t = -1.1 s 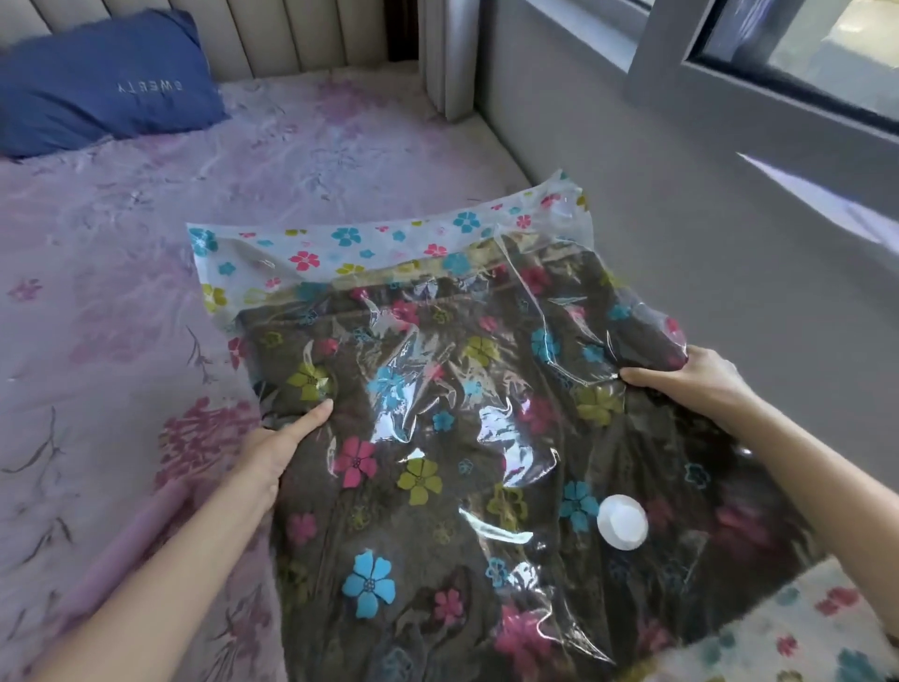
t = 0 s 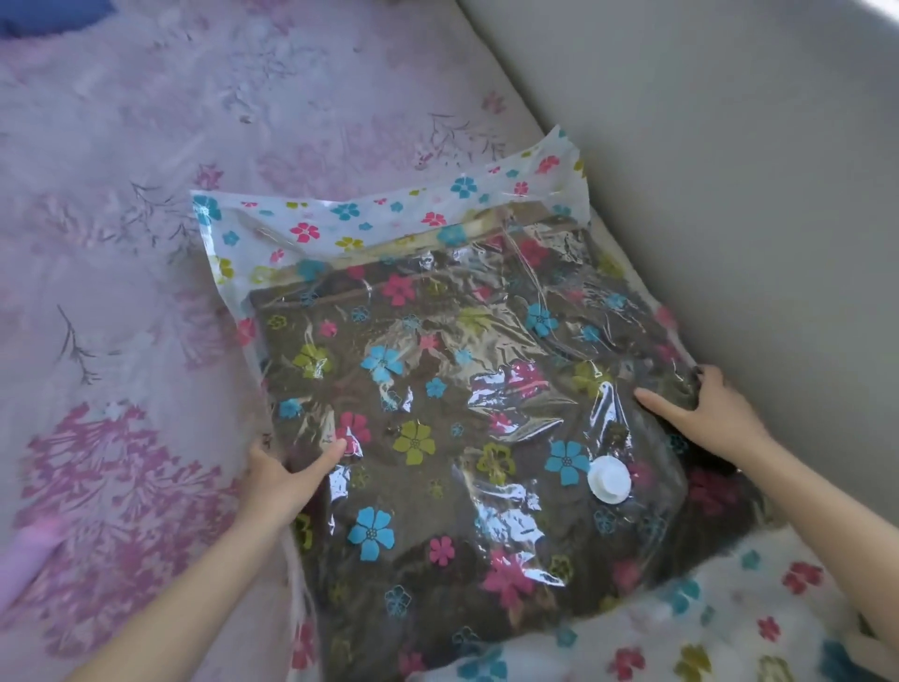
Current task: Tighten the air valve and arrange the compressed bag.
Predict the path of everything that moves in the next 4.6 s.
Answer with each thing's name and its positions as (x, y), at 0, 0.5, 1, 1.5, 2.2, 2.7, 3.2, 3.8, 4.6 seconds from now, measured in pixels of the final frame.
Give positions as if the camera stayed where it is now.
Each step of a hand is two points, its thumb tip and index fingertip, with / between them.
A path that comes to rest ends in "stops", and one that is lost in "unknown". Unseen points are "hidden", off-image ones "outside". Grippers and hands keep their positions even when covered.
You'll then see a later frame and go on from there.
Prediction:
floral vacuum bag with dark clothes: (485, 443) (493, 425) (500, 391) (506, 387) (496, 418) (496, 425) (507, 416) (517, 421) (514, 450)
left hand: (346, 436)/(267, 438) (370, 484)/(318, 473) (389, 424)/(341, 420) (459, 495)/(421, 416) (384, 571)/(315, 510) (409, 578)/(337, 494) (606, 523)/(574, 407) (620, 527)/(551, 449) (398, 571)/(359, 472)
right hand: (631, 388)/(697, 371) (636, 389)/(699, 382) (645, 354)/(696, 359) (617, 456)/(643, 408) (534, 634)/(601, 598) (649, 589)/(710, 560) (758, 454)/(802, 445) (805, 528)/(829, 549) outside

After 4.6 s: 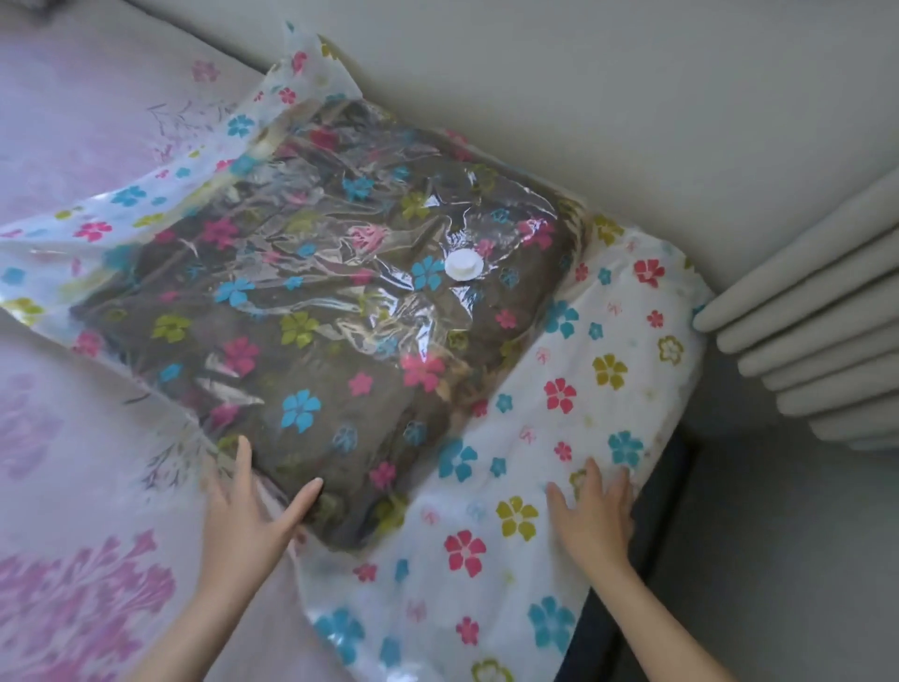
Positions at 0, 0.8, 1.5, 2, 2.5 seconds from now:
floral vacuum bag with dark clothes: (368, 330) (368, 357) (364, 361) (345, 344) (338, 326)
left hand: (321, 483)/(242, 436) (304, 535)/(286, 551) (339, 489)/(311, 425) (259, 430)/(203, 387) (264, 404)/(223, 353)
right hand: (549, 481)/(590, 455) (599, 597)/(622, 595) (442, 541)/(484, 484) (353, 465)/(390, 380) (332, 453)/(391, 361)

